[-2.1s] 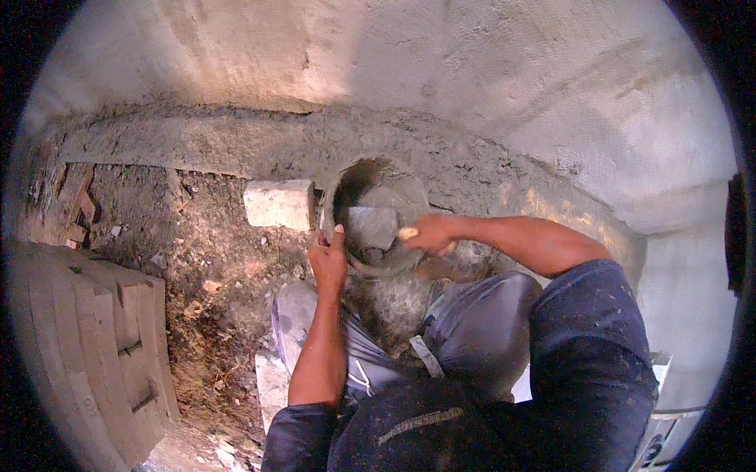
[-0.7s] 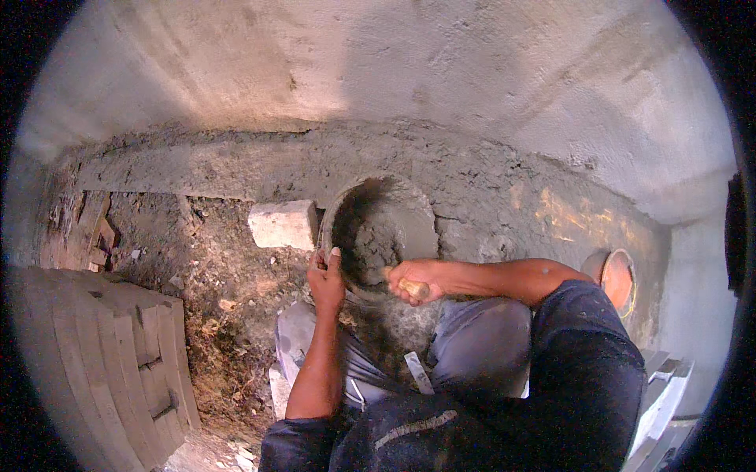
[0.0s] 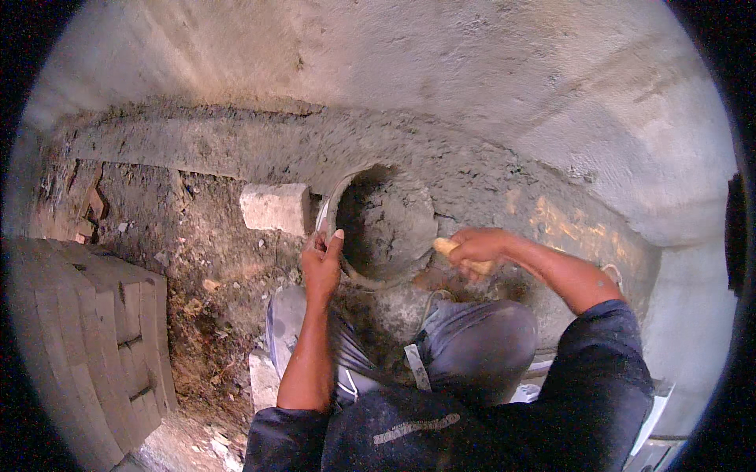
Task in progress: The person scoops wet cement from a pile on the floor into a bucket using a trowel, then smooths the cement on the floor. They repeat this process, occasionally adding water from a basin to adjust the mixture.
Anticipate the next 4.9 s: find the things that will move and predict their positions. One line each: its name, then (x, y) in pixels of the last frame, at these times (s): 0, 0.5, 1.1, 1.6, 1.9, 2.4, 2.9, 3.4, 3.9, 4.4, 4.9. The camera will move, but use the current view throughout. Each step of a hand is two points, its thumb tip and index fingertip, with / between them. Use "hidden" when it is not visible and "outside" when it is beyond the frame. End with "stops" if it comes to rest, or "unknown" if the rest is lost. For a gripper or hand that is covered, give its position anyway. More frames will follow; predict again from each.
cement-coated gray bucket: (377, 225) (372, 222) (384, 224) (366, 228) (350, 229) (379, 216) (397, 211) (381, 215) (392, 208) (398, 209) (386, 211)
wooden-handled trowel: (435, 243) (409, 239) (403, 217) (508, 207) (548, 255) (517, 240) (502, 198) (534, 212) (510, 219) (459, 211) (504, 225)
left hand: (338, 234)/(334, 238) (332, 235)/(329, 250) (342, 232)/(338, 234) (308, 243)/(307, 255) (294, 247)/(293, 259) (328, 226)/(324, 236) (353, 215)/(345, 230) (334, 223)/(329, 230) (346, 212)/(337, 231) (356, 211)/(346, 229) (335, 219)/(329, 234)
right hand: (452, 266)/(451, 264) (438, 250)/(431, 237) (419, 232)/(415, 224) (508, 251)/(513, 240) (535, 267)/(532, 278) (507, 254)/(507, 259) (483, 238)/(488, 237) (512, 230)/(513, 234) (489, 242)/(491, 246) (451, 262)/(455, 257) (485, 256)/(487, 260)

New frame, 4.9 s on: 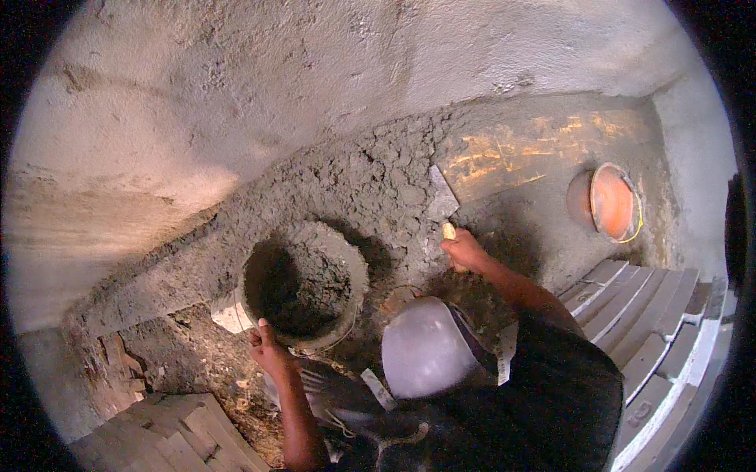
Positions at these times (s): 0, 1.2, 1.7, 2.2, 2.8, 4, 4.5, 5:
cement-coated gray bucket: (302, 284) (300, 292) (295, 297) (298, 297) (289, 306) (280, 312) (290, 300) (290, 303)
wooden-handled trowel: (443, 206) (470, 188) (427, 211) (331, 252) (316, 311) stops
orange bucket with yellow handle: (606, 202) (606, 202) (606, 202) (606, 202) (606, 202) (590, 221) (527, 271) (515, 282)
left hand: (262, 324)/(265, 336) (262, 333)/(269, 338) (261, 337)/(268, 344) (266, 332)/(275, 341) (262, 352)/(268, 348) (259, 352)/(266, 345) (258, 340)/(268, 333) (263, 346)/(267, 342)
right hand: (444, 246)/(449, 248) (485, 226)/(490, 221) (450, 232)/(453, 227) (395, 265)/(395, 245) (346, 210)/(356, 196) (571, 236)/(569, 234) (503, 286)/(499, 287) (505, 260)/(502, 266)

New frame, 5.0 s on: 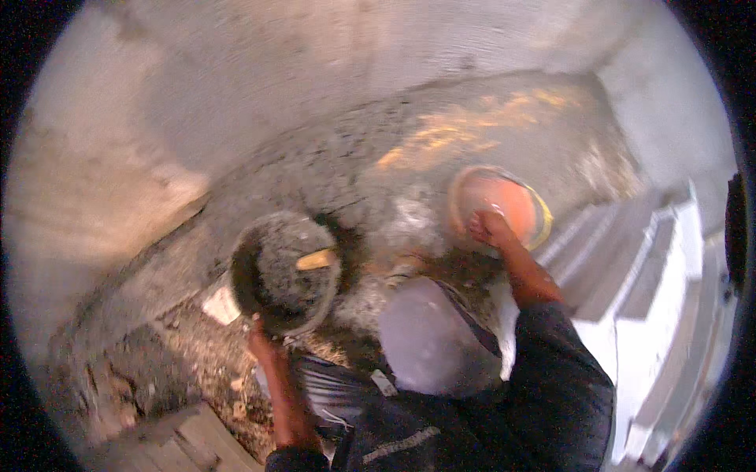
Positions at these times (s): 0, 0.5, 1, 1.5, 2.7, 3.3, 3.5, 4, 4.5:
cement-coated gray bucket: (285, 273) (293, 262) (296, 259) (294, 265) (293, 265) (284, 273) (293, 265) stops
wooden-handled trowel: (310, 261) (310, 261) (310, 261) (310, 261) (309, 277) (264, 251) (322, 273) (278, 249) (312, 276)
left hand: (260, 318)/(263, 318) (256, 306)/(268, 318) (253, 303)/(270, 303) (254, 307)/(268, 320) (274, 294)/(279, 297) (261, 305)/(281, 313) (270, 294)/(285, 299) (277, 298)/(283, 302) (272, 297)/(290, 306)
right hand: (480, 214)/(478, 219) (474, 184)/(466, 190) (480, 164)/(474, 174) (496, 193)/(492, 197) (336, 273)/(346, 267) (320, 234)/(317, 223) (350, 259)/(346, 251) (329, 221)/(310, 215) (347, 275)/(344, 267)

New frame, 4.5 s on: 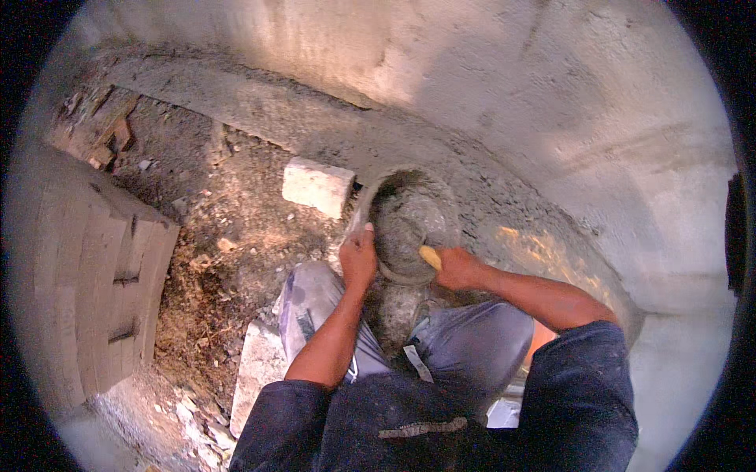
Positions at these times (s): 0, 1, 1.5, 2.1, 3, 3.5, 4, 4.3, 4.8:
cement-coated gray bucket: (405, 224) (408, 224) (410, 225) (407, 225) (411, 226) (396, 225) stops
wooden-handled trowel: (422, 248) (435, 242) (436, 253) (442, 264) (435, 267) (516, 221) (533, 238) (519, 233) (477, 196)
left hand: (369, 227)/(366, 245) (369, 224)/(365, 240) (367, 225)/(365, 247) (364, 225)/(365, 241) (357, 226)/(360, 245) (344, 224)/(348, 230) (332, 227)/(338, 231) (335, 228)/(341, 231) (341, 226)/(345, 231)
right hand: (439, 272)/(439, 265) (455, 273)/(452, 258) (458, 274)/(460, 269) (464, 281)/(453, 264) (456, 277)/(457, 273) (506, 262)/(509, 261) (517, 248)/(518, 254) (504, 243)/(506, 246) (473, 203)/(473, 206)

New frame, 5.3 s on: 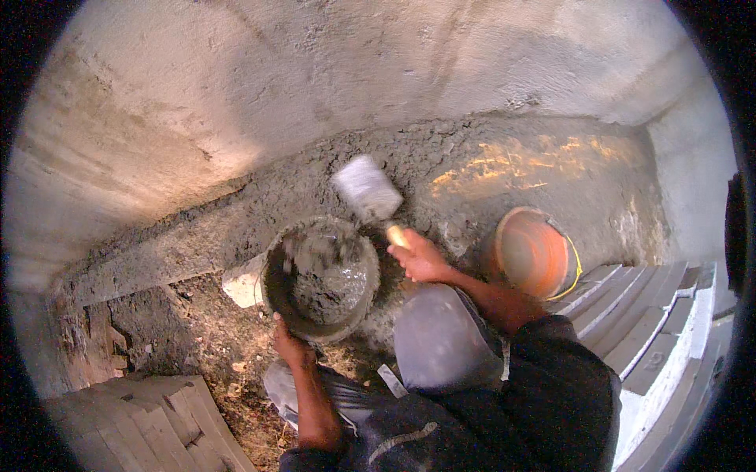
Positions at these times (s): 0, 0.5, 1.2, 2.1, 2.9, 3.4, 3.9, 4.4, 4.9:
cement-coated gray bucket: (320, 278) (322, 279) (322, 277) (322, 276) (327, 271) (343, 254) (324, 272) (339, 260) (333, 270)
wooden-handled trowel: (374, 202) (411, 222) (399, 195) (334, 283) (373, 255) (373, 255) (373, 255) (373, 255) (358, 287)
left hand: (277, 316)/(289, 316) (278, 318)/(289, 317) (278, 316)/(289, 315) (269, 321)/(287, 309) (287, 310)/(294, 316) (298, 286)/(315, 297) (275, 311)/(289, 319) (297, 291)/(314, 306) (294, 305)/(310, 320)
right hand: (391, 250)/(398, 248) (408, 234)/(412, 238) (407, 215)/(410, 212) (356, 289)/(358, 284) (524, 240)/(515, 243) (393, 253)/(372, 247) (515, 253)/(509, 256) (389, 275)/(374, 273) (401, 274)/(398, 259)

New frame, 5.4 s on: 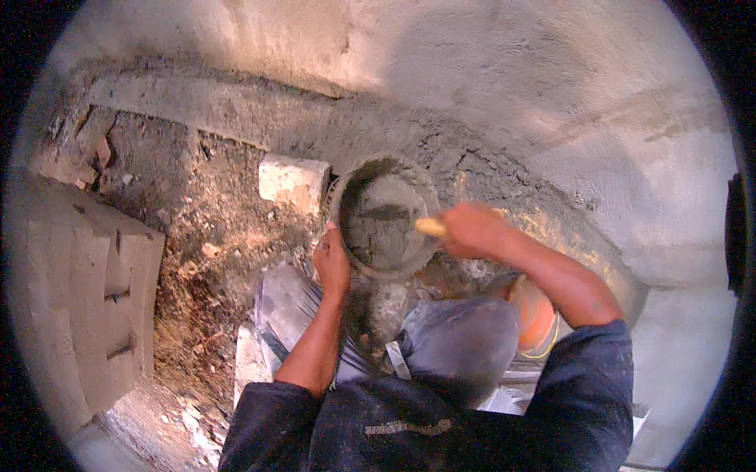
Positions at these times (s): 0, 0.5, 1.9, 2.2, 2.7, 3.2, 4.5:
wooden-handled trowel: (413, 223) (409, 230) (395, 220) (426, 216) (384, 251) (421, 201) (425, 198)
right hand: (452, 240)/(449, 230) (451, 241)/(452, 234) (416, 250)/(414, 237) (470, 239)/(466, 224) (398, 268)/(399, 276) (448, 231)/(447, 219) (461, 214)/(458, 207)

